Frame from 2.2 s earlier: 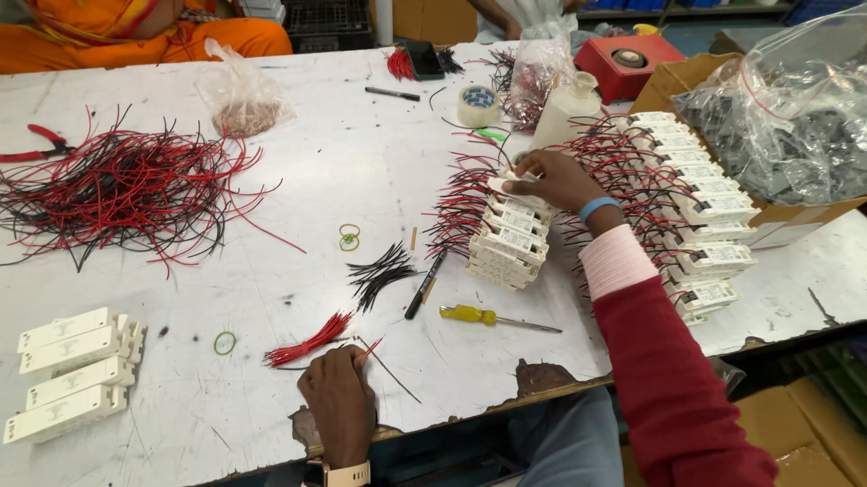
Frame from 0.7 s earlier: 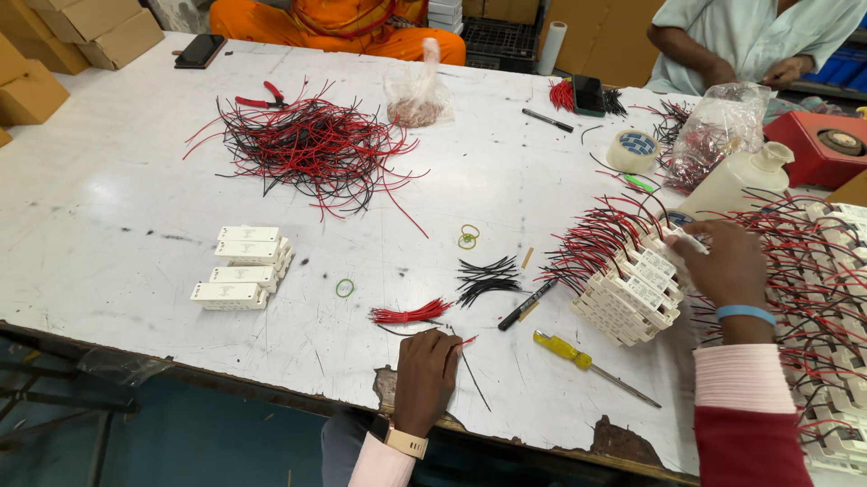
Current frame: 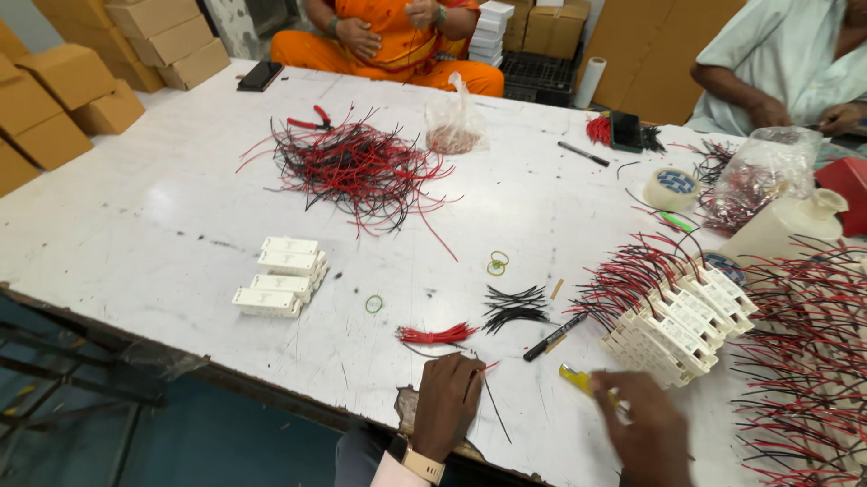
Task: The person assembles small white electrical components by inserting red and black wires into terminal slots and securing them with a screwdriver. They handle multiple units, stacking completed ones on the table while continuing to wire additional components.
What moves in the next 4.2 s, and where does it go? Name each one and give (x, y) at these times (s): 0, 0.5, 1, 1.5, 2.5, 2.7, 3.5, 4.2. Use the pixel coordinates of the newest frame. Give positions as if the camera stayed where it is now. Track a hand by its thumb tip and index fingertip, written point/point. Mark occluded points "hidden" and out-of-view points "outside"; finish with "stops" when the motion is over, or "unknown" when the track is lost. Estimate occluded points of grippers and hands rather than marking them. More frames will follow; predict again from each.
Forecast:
short red wire: (489, 367) (454, 318) (465, 350) (460, 354) (461, 366) (452, 380) (451, 371) (451, 365)
short red wire: hidden hidden hidden hidden hidden (463, 351) (458, 369) (454, 384)
left hand: (483, 377)/(480, 369) (437, 324)/(438, 319) (451, 341)/(455, 337) (440, 357)/(448, 350) (450, 367)/(454, 354) (446, 357)/(451, 349) (440, 352)/(448, 344) (441, 381)/(433, 381)
right hand: (599, 388)/(602, 380) (589, 422)/(592, 412) (590, 425)/(592, 414) (586, 423)/(589, 413) stops

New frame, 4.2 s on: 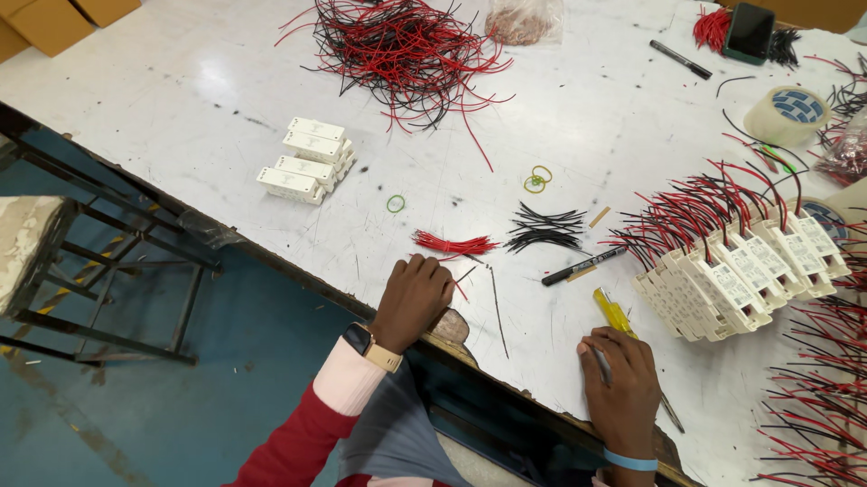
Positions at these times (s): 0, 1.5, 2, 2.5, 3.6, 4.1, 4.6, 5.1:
yellow-handled screwdriver: (619, 321) (619, 321) (619, 321) (619, 321) (636, 332) (705, 312) (610, 283) (600, 279)
white electrical component: (316, 130) (316, 130) (341, 129) (548, 330) (554, 324) stops
white electrical component: (312, 145) (312, 145) (338, 156) (541, 350) (552, 352) stops
short black wire: hidden (515, 327) (527, 323) (594, 324) hidden (514, 317) stops
left hand: (448, 285)/(441, 285) (309, 161)/(332, 121) (370, 183)/(350, 124) (555, 386)/(553, 325) (528, 317)/(540, 295) (520, 318)/(520, 313) stops
right hand: (582, 350)/(588, 343) (535, 332)/(539, 326) (550, 332)/(552, 325) (609, 341)/(604, 336) (609, 333)/(625, 314) (686, 310)/(706, 309) (597, 254)/(607, 288) (578, 257)/(594, 294)

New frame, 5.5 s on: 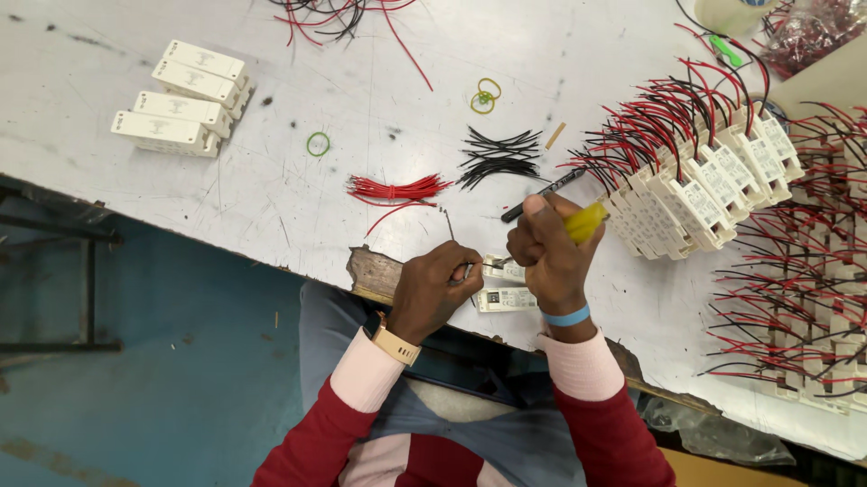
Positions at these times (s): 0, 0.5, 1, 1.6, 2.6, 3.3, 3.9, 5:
yellow-handled screwdriver: (566, 230) (551, 223) (556, 226) (508, 137) (496, 154) (538, 199) (662, 238) (576, 247)
short black wire: hidden hidden hidden hidden hidden (482, 201) (489, 270) (488, 276)
left hand: (477, 268)/(475, 262) (478, 264)/(475, 257) (480, 262)/(478, 258) (481, 264)/(475, 249) (463, 228)/(463, 217) (472, 225)/(474, 204) (482, 281)/(489, 270) (482, 281)/(481, 275)
right hand: (534, 199)/(557, 238) (519, 193)/(537, 234) (525, 197)/(545, 235) (511, 144)/(513, 131) (503, 166)/(507, 156) (494, 209)/(496, 205) (700, 196)/(645, 247) (552, 217)/(557, 260)

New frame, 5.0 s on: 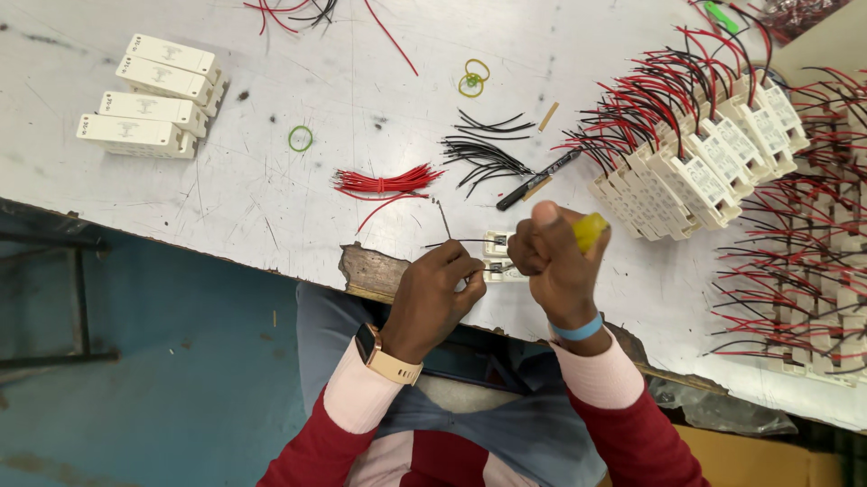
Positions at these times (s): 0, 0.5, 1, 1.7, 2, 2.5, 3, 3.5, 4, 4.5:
yellow-handled screwdriver: (577, 237) (569, 236) (596, 244) (664, 227) (610, 200) (594, 196) (581, 191) (590, 191) stops
short black wire: (485, 269) (485, 264) (474, 262) (460, 260) (460, 260) (460, 260) hidden hidden hidden hidden
short red wire: (386, 202) (386, 202) (386, 202) (426, 219) (428, 211) (431, 217) (494, 231) stops
short red wire: hidden hidden hidden hidden (432, 228) (435, 226) (470, 236) stops
left hand: (479, 275)/(477, 269) (481, 269)/(479, 265) (479, 268)/(479, 262) (410, 226)/(404, 218) (404, 242)/(409, 229) (416, 230)/(405, 227) (485, 237)/(486, 226) (490, 247)/(485, 238) stops
right hand: (551, 205)/(557, 251) (539, 214)/(544, 251) (593, 215)/(577, 252) (667, 187)/(629, 231) (594, 157)/(593, 208) (569, 156)/(577, 210) (555, 158)/(559, 199) (562, 158)/(563, 200) (562, 160)/(564, 207) (561, 163)/(562, 213)

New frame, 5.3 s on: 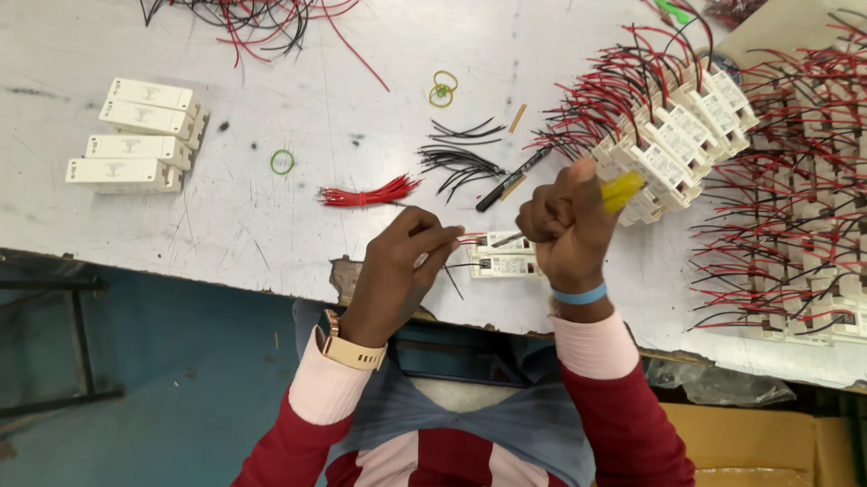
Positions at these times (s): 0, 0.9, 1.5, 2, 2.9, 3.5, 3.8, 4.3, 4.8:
yellow-handled screwdriver: (596, 203) (547, 225) (548, 232) (598, 252) (586, 261) stops
white electrical component: (505, 243) (505, 243) (505, 243) (505, 243) (522, 281) (705, 145) (688, 170) stops
white electrical component: (507, 266) (507, 266) (507, 266) (507, 266) (517, 304) (680, 165) (671, 189) stops
white component with wires: (730, 99) (730, 99) (730, 99) (730, 99) (730, 99) (730, 99) (719, 114) (718, 114) (723, 96)
short red wire: (469, 235) (469, 235) (469, 235) (474, 248) (483, 272) hidden hidden hidden hidden
short red wire: (463, 243) (475, 265) (481, 269) (489, 277) (477, 287) hidden hidden hidden hidden
left hand: (452, 248)/(457, 232) (469, 273)/(464, 269) (476, 278)/(473, 272) (482, 283)/(491, 258) (452, 276)/(462, 264) (454, 254)/(457, 252) stops
right hand: (587, 170)/(573, 212) (521, 192)/(539, 238) (529, 204)/(533, 246) (575, 255)/(591, 238) (504, 325)/(518, 261) (659, 190)/(713, 118) (750, 100)/(762, 81) (717, 126)/(750, 90) (720, 114)/(763, 74)

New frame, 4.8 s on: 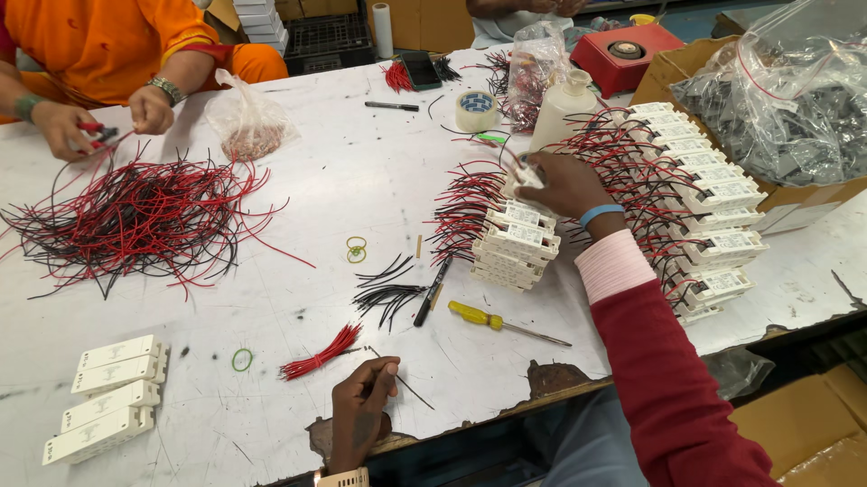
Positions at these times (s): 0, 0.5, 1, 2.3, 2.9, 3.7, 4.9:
curved red wire: hidden hidden (388, 232) (376, 209) (443, 351) hidden hidden
left hand: (394, 367)/(397, 364) (395, 367)/(397, 364) (394, 367)/(396, 363) (396, 365)/(398, 361) (397, 372)/(396, 374) (407, 383)/(407, 387) unknown
right hand: (517, 193)/(526, 163) (512, 200)/(511, 173) (519, 195)/(511, 177) (387, 231)/(387, 223) (472, 376)/(475, 373) (489, 368)/(493, 365) unknown

